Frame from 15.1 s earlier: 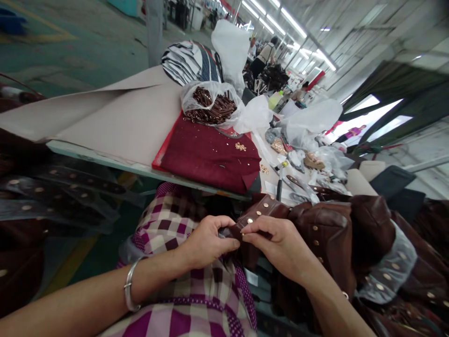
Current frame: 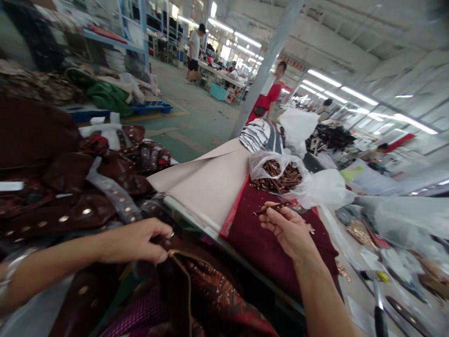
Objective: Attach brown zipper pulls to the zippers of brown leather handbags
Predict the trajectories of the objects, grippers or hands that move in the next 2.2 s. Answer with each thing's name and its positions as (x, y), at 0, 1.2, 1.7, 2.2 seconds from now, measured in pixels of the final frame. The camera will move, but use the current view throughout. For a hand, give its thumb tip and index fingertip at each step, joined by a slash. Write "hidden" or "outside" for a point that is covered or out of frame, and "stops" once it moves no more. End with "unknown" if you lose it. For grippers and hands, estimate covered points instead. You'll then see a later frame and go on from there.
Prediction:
brown leather handbag with gold studs: (193, 295) (178, 326) (185, 271) (248, 270)
brown leather zipper pull: (269, 209) (204, 278) (259, 261) (296, 249)
left hand: (160, 258)/(163, 260) (174, 263)/(173, 259) (184, 266)/(178, 247) (253, 236)/(253, 231)
right hand: (269, 210)/(266, 206) (200, 274)/(187, 284) unknown

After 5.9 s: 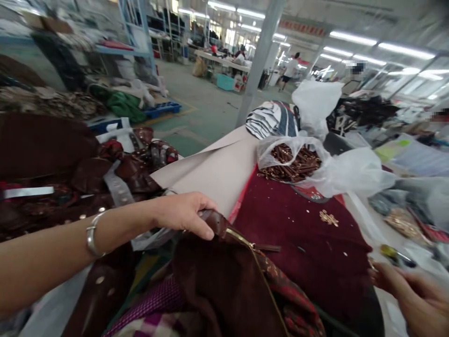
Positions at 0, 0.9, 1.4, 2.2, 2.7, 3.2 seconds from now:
brown leather handbag with gold studs: (228, 286) outside hidden outside outside outside
left hand: (214, 241)/(215, 232) (162, 317)/(167, 301) unknown
right hand: (377, 264)/(377, 270) (183, 290)/(183, 290) unknown

